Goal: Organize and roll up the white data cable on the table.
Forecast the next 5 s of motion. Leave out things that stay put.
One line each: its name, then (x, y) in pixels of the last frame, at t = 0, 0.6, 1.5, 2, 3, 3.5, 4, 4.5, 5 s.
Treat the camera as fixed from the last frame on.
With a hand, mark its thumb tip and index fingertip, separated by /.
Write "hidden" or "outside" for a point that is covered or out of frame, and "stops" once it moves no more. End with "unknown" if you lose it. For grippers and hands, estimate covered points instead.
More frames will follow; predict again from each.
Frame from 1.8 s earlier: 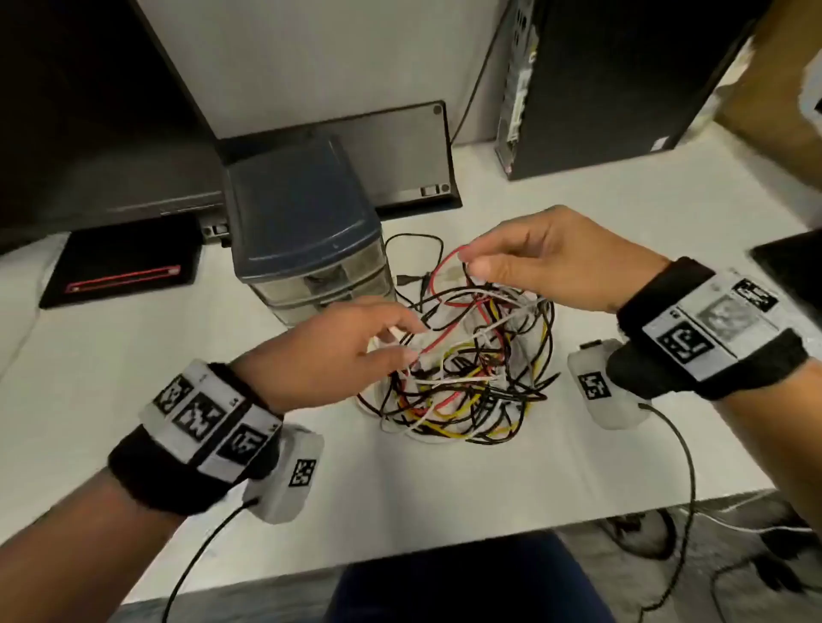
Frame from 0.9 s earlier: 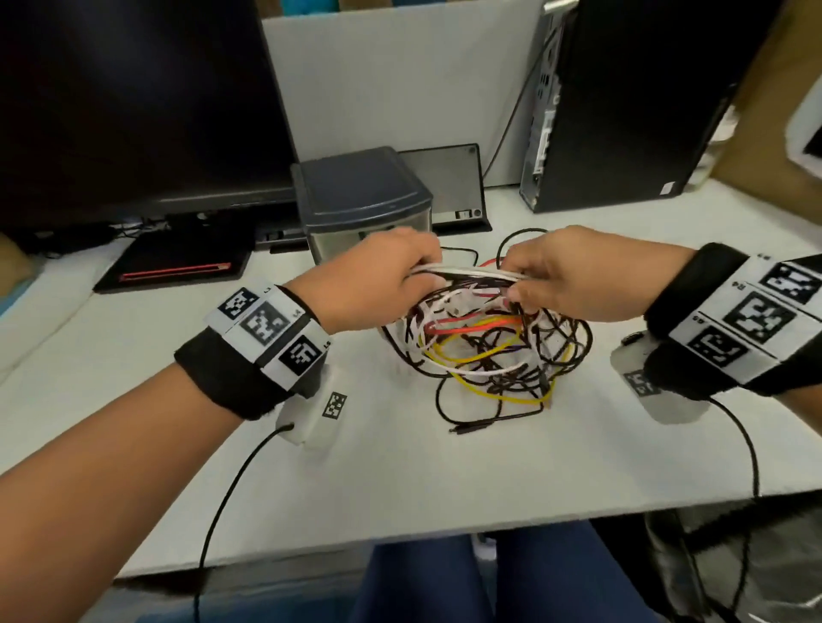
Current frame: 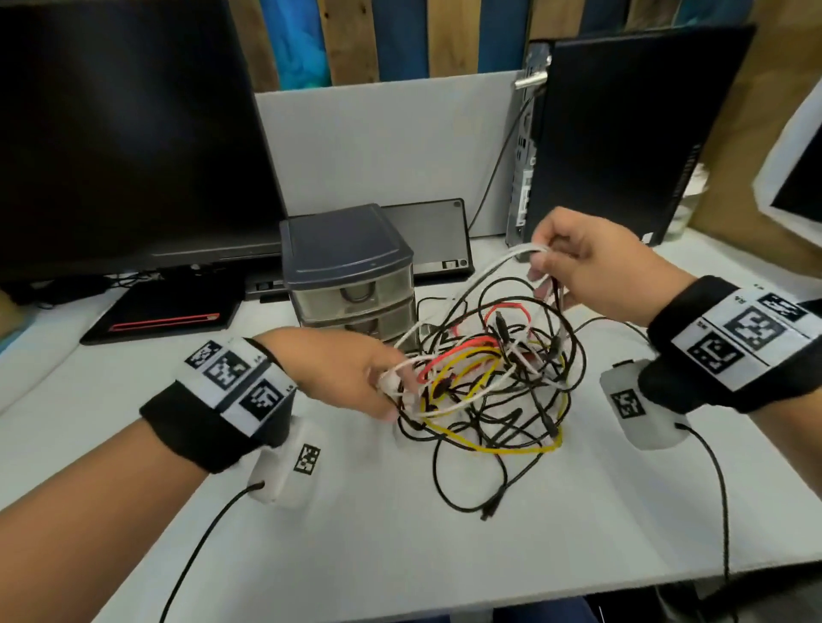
white data cable: (482, 272) (535, 251) (508, 216) (403, 184) (467, 284) (553, 254) (457, 289) (541, 242) (491, 290)
yellow data cable: (482, 405) (474, 441) (482, 465) stops
tangle of black, red and white cables: (491, 379) (491, 405) (488, 406) (488, 406) (488, 406) (509, 415) (494, 411) (509, 425) (492, 451)
left hand: (401, 415)/(416, 400) (423, 434)/(422, 417) (418, 322)/(433, 318) (324, 218)/(343, 236) (432, 285)/(430, 308) (448, 402)/(452, 410) (440, 278)/(446, 287) (455, 386)/(438, 386) (457, 271)/(452, 280)
right hand: (532, 258)/(533, 261) (537, 247)/(539, 251) (576, 165)/(563, 155) (535, 252)/(540, 271) (505, 298)/(494, 318) (553, 193)/(535, 216) (460, 305)/(490, 336) (556, 185)/(554, 230) (477, 306)/(497, 325)

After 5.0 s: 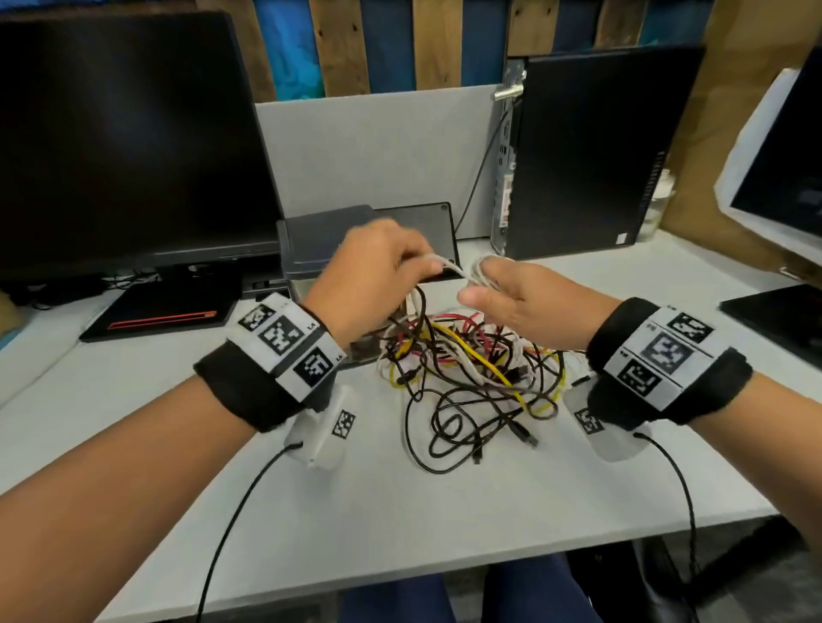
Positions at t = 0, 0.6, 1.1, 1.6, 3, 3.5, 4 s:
white data cable: (473, 272) (449, 168) (529, 231) (487, 270) (447, 291) (450, 294) (456, 286)
left hand: (442, 255)/(437, 265) (391, 213)/(389, 223) (433, 314)/(446, 310) (448, 271)/(434, 291) (407, 274)/(416, 278) (428, 277)/(446, 287) (461, 304)/(463, 305)
right hand: (460, 286)/(478, 304) (517, 212)/(515, 260) (545, 175)/(541, 215) (486, 252)/(486, 287) (468, 264)/(448, 274) (459, 273)/(447, 289) (468, 258)/(458, 274)

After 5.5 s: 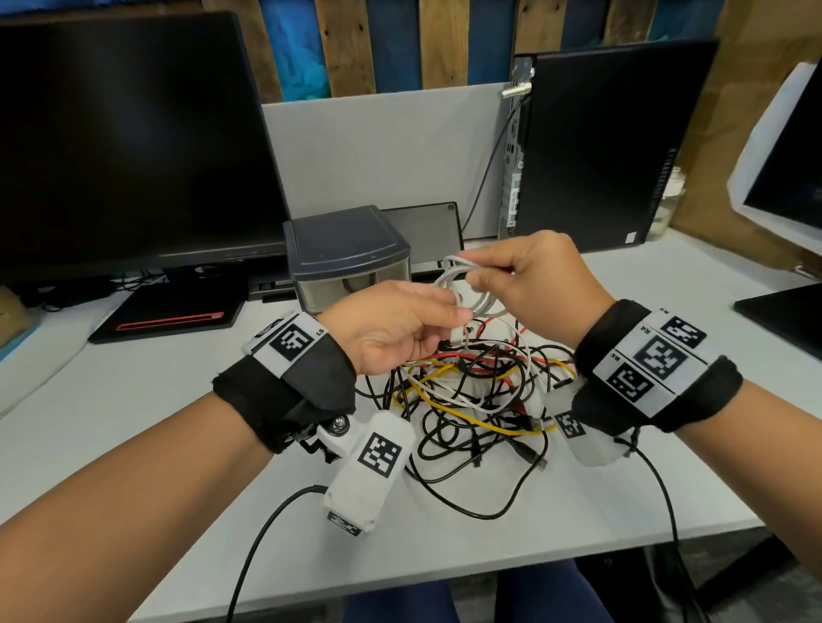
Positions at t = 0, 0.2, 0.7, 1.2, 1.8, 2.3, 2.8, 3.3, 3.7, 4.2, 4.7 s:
white data cable: (465, 285) (469, 272) (476, 285) (466, 276) (468, 257) (460, 259) (474, 265) (459, 258) (451, 272) (435, 269) (471, 253)
left hand: (468, 318)/(472, 306) (463, 308)/(465, 289) (453, 315)/(440, 314) (412, 239)/(414, 245) (441, 257)/(434, 249) (430, 238)/(424, 235) (445, 257)/(466, 285) (432, 253)/(428, 230) (422, 270)/(442, 264) (413, 279)/(421, 265) (469, 286)/(452, 261)
right hand: (470, 272)/(456, 252) (469, 267)/(457, 234) (483, 261)/(470, 239) (485, 261)/(465, 261) (488, 245)/(477, 232) (478, 254)/(465, 239) (487, 243)/(475, 234) (474, 246)/(471, 251) (504, 267)/(486, 259) (491, 273)/(494, 281) (478, 250)/(503, 254)

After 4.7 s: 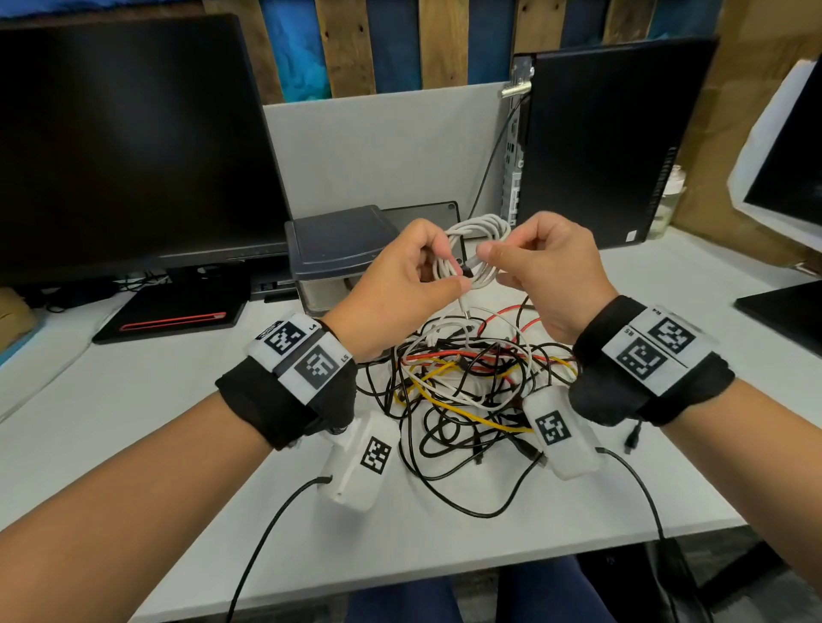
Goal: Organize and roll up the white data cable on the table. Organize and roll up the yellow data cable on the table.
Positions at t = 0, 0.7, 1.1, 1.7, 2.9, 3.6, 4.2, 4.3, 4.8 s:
white data cable: (471, 251) (460, 285) (410, 302) (267, 415) hidden (304, 428) stops
yellow data cable: (469, 412) (469, 412) (469, 412) (416, 404) (406, 269) (478, 281) (481, 189) (503, 186) (502, 270)
left hand: (469, 284)/(452, 259) (436, 267)/(432, 252) (394, 280)/(390, 272) (271, 401)/(281, 393) (390, 292)/(381, 258) (473, 264)/(464, 238) (440, 185)/(446, 181) (454, 255)/(464, 259) (488, 262)/(490, 269)
right hand: (478, 248)/(503, 252) (458, 286)/(473, 265) (428, 295)/(420, 263) (383, 372)/(384, 367) (427, 253)/(421, 260) (463, 240)/(452, 229) (509, 211)/(511, 252) (537, 172)/(520, 208) (513, 269)/(513, 281)

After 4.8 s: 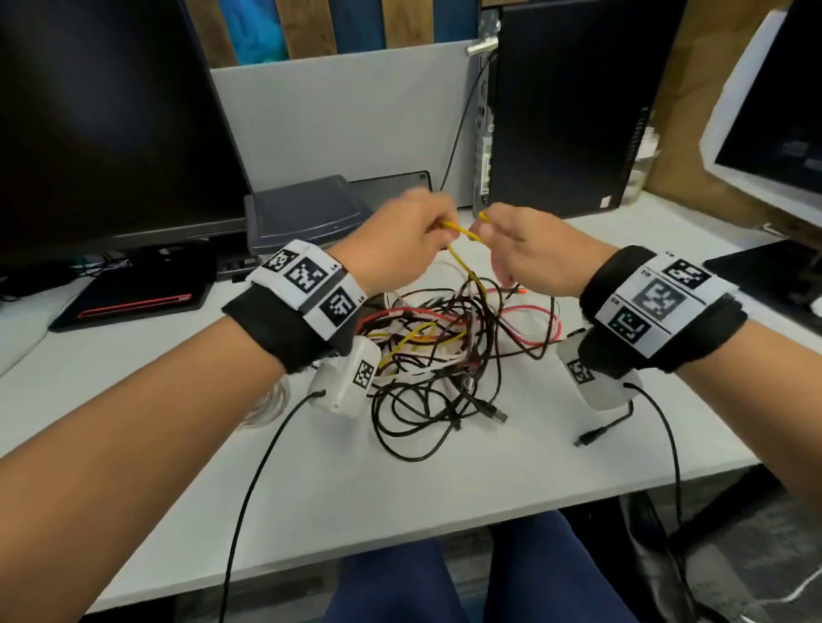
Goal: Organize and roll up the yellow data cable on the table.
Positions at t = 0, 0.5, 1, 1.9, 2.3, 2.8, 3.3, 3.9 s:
yellow data cable: (462, 234) (517, 188) (527, 173) (515, 186) (542, 178) (541, 168) (546, 109) (566, 132)
tangle of black, red and white cables: (439, 353) (457, 363) (467, 357) (464, 343) (463, 347) (438, 312) (432, 347) (445, 360)
left hand: (450, 228)/(454, 236) (488, 336)/(495, 332) (512, 278)/(505, 290) (465, 277)/(479, 279) (483, 290)/(487, 288) (433, 240)/(450, 239) (423, 315)/(433, 301) (458, 266)/(469, 282)
right hand: (476, 234)/(478, 248) (509, 130)/(491, 171) (533, 96)/(498, 141) (522, 140)/(531, 190) (513, 200)/(521, 217) (544, 148)/(556, 182) (598, 64)/(581, 93) (609, 65)/(591, 107)

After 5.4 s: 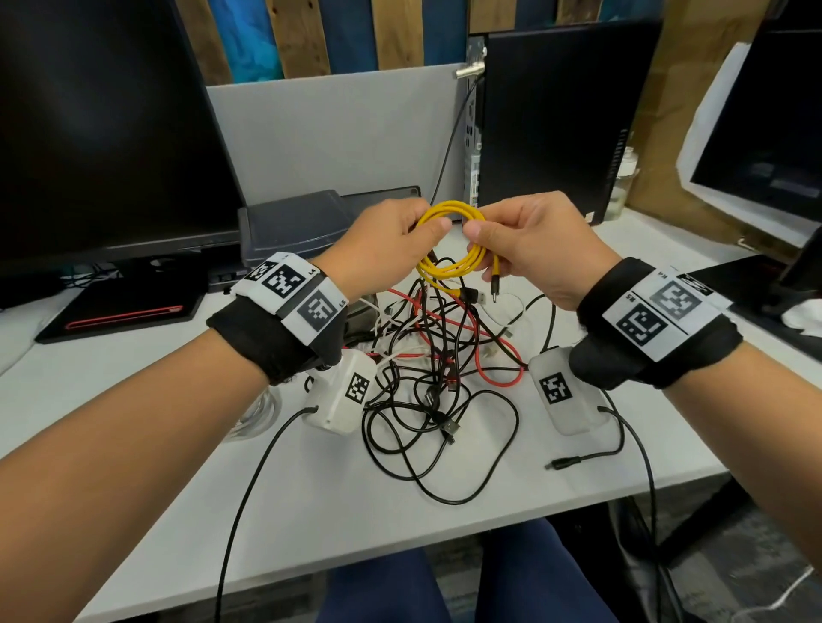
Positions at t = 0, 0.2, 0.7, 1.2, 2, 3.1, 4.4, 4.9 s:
yellow data cable: (452, 240) (463, 239) (457, 240) (459, 234) (477, 224) (480, 225) (455, 224) (441, 224)
left hand: (452, 214)/(429, 243) (426, 199)/(438, 241) (420, 220)/(436, 227) (430, 206)/(465, 226) (483, 308)/(463, 302) (426, 264)/(410, 268) (440, 224)/(450, 238) (423, 221)/(427, 230)
right hand: (467, 223)/(457, 230) (480, 215)/(464, 224) (474, 228)/(458, 237) (478, 218)/(460, 223) (496, 192)/(482, 200) (498, 204)/(483, 206) (476, 220)/(469, 225) (472, 253)/(462, 259)

